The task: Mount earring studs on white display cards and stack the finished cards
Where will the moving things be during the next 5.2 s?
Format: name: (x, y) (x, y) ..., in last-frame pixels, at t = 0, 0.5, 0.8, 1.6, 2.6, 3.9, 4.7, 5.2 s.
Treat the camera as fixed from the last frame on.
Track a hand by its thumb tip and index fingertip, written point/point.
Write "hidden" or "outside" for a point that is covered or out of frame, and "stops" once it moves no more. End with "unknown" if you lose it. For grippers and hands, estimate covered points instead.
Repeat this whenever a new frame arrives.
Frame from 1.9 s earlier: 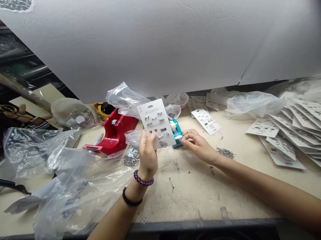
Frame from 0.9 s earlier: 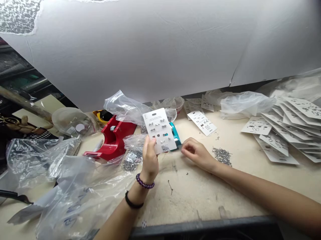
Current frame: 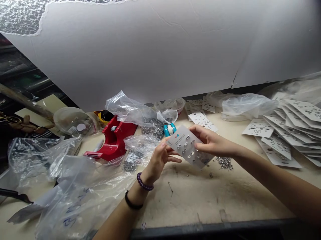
white earring display card: (190, 147) (189, 154) (189, 153) (189, 153) (191, 154) (190, 156) (194, 156) (191, 154)
left hand: (164, 140)/(176, 136) (177, 149)/(178, 144) (181, 151)/(183, 151) (183, 154)/(183, 156) (183, 154)/(182, 157) (185, 155)/(182, 160) (187, 155)/(177, 139) (187, 156)/(179, 148)
right hand: (195, 147)/(184, 136) (194, 148)/(192, 149) (191, 154)/(191, 155) (191, 155)/(190, 156) (191, 151)/(188, 151) (191, 155)/(193, 158) (192, 155)/(191, 146) (189, 158)/(187, 148)

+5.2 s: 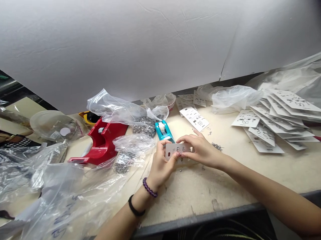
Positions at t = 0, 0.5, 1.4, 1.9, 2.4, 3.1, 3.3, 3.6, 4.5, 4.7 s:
white earring display card: (180, 151) (183, 150) outside (309, 100) stops
left hand: (178, 152)/(171, 144) (176, 149)/(170, 144) (158, 143)/(157, 141) (161, 140)/(160, 135) (167, 135)/(167, 138) (159, 139)/(163, 138) (158, 140)/(165, 138) (162, 140)/(167, 138) (167, 142)/(166, 135) (167, 142)/(166, 136)
right hand: (180, 154)/(178, 144) (186, 153)/(181, 143) outside (197, 119)/(198, 115) (203, 112)/(201, 108) (165, 142)/(165, 137) (164, 137)/(165, 138) (165, 135)/(170, 140) (169, 142)/(177, 147) (170, 142)/(176, 147)

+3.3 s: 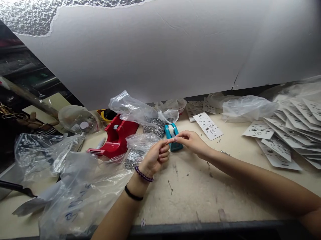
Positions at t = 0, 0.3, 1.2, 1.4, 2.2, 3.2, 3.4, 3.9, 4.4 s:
white earring display card: (208, 126) (208, 126) (208, 126) (208, 126) (208, 126) (185, 142) (185, 141) (187, 143) (188, 144)
left hand: (168, 141)/(174, 140) (172, 142)/(177, 140) (176, 144)/(175, 138) (176, 144)/(175, 138) (174, 144)/(173, 138) (182, 148)/(182, 147) (181, 148)/(181, 146) (183, 149)/(183, 146) (183, 149)/(184, 147)
right hand: (174, 139)/(174, 141) (175, 138)/(179, 142) (178, 144)/(186, 151) (179, 145)/(184, 150) (211, 125)/(215, 115) (193, 171)/(189, 158) (197, 150)/(195, 150) (192, 154)/(193, 156) (196, 147)/(196, 148)

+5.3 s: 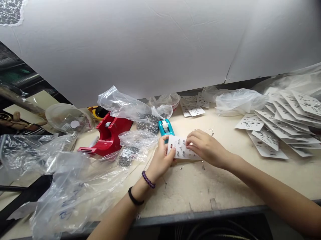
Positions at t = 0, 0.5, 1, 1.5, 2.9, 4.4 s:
left hand: (177, 147)/(172, 139) (176, 148)/(178, 144) (179, 150)/(180, 150) (179, 150)/(179, 150) (179, 151)/(178, 154) (183, 153)/(173, 138)
right hand: (188, 145)/(188, 146) (187, 147)/(186, 149) (185, 150)/(186, 151) (185, 152)/(185, 152) (185, 151)/(187, 153) (185, 157)/(183, 140)

